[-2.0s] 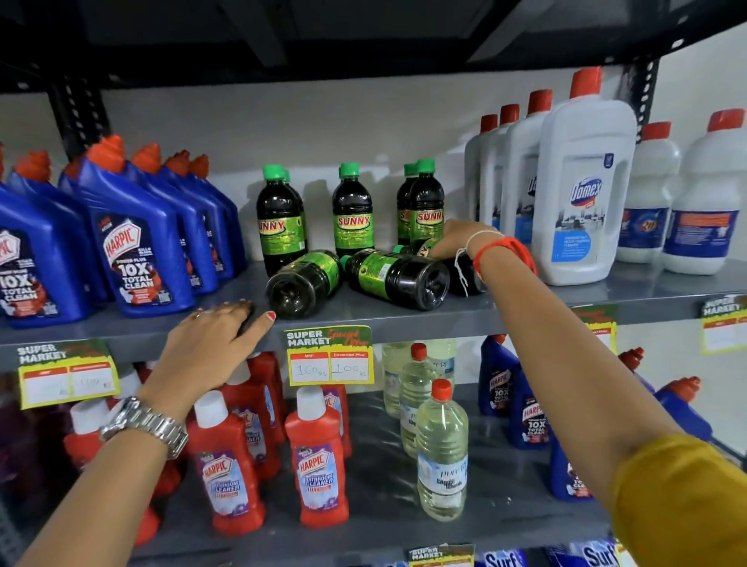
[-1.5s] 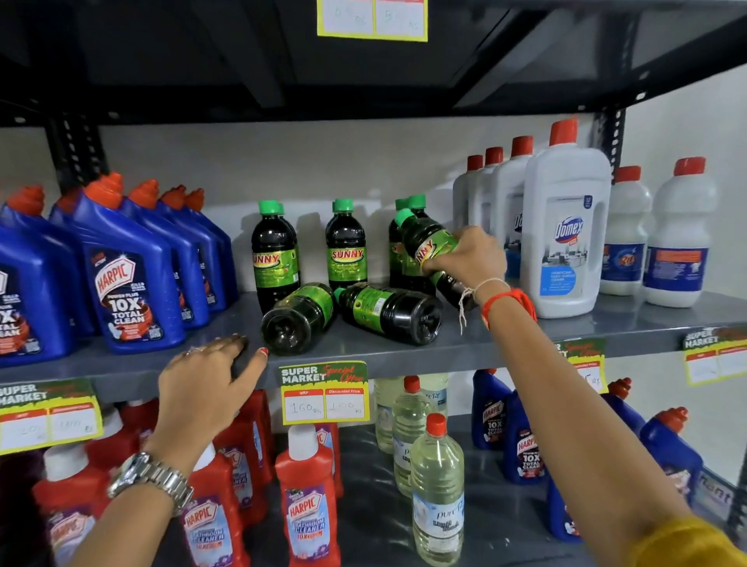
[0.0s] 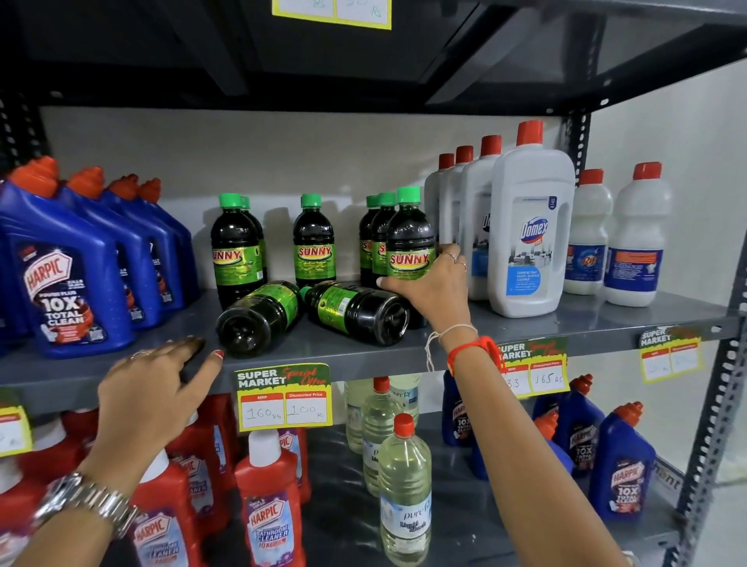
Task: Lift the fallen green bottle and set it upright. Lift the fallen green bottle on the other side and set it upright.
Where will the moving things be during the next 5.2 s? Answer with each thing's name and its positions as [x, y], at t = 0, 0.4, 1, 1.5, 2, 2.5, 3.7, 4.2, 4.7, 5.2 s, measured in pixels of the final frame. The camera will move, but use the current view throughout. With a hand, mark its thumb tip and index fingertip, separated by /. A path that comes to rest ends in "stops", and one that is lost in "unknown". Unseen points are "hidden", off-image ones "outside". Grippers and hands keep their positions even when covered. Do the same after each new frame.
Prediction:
dark Sunny bottle with green cap: [355, 311] [355, 311] [348, 314] [326, 252] [318, 265] [320, 265] [328, 263] stops
left hand: [222, 354]/[201, 347] [221, 355]/[201, 347] [219, 354]/[199, 351] [219, 356]/[199, 356] [219, 358]/[199, 356] [218, 359]/[197, 357] [217, 358]/[198, 359] [218, 356]/[198, 356] [185, 358]/[168, 355] [185, 363]/[165, 367]
right hand: [380, 279]/[433, 254] [383, 277]/[435, 254] [320, 323]/[333, 303] [300, 258]/[350, 224] [289, 275]/[336, 242] [290, 280]/[358, 244] [316, 281]/[352, 259] [301, 283]/[352, 250] [244, 273]/[269, 256] [237, 304]/[263, 294]

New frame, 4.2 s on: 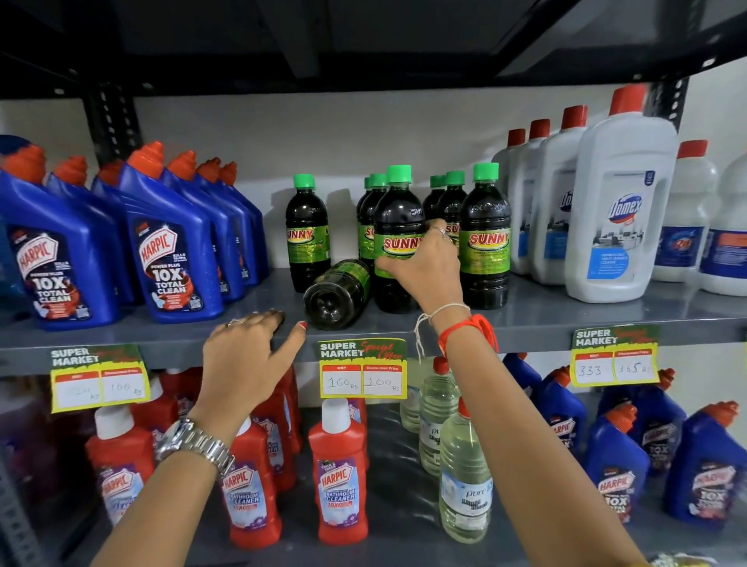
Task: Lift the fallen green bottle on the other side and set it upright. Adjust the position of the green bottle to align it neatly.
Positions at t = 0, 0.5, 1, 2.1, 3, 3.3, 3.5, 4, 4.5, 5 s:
dark Sunny bottle with green cap: [338, 293] [338, 293] [343, 292] [305, 247] stops
left hand: [302, 327]/[281, 327] [275, 327]/[256, 324] [274, 332]/[253, 335] [274, 333]/[256, 332] [275, 332]/[255, 337] [274, 332]/[256, 334] [275, 332]/[255, 335] [274, 331]/[256, 335] [274, 333]/[255, 337] [275, 329]/[258, 327]
right hand: [377, 261]/[425, 230] [325, 249]/[346, 235] [309, 281]/[330, 272] [281, 275]/[328, 235] [270, 272]/[329, 239] [284, 263]/[323, 243] [270, 267]/[344, 230] [263, 276]/[328, 240] [270, 274]/[325, 244] [279, 271]/[343, 235]

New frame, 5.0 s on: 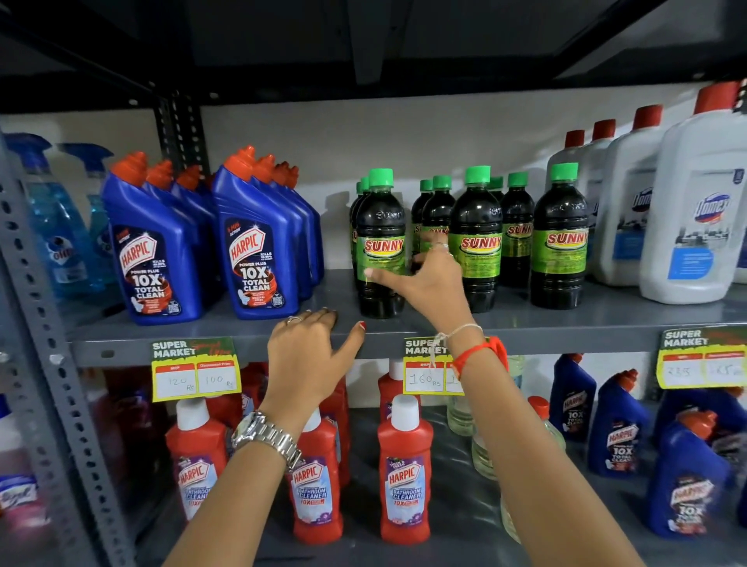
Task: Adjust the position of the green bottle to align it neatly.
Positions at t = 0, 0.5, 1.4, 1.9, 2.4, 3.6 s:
left hand: [361, 325]/[336, 324] [407, 297]/[366, 266] [391, 301]/[374, 275] [405, 305]/[349, 294] [398, 327]/[345, 338] [402, 325]/[348, 322]
right hand: [364, 270]/[419, 235] [454, 287]/[511, 240] [451, 296]/[489, 260] [501, 267]/[540, 239] [532, 292]/[560, 260] [540, 284]/[570, 259]

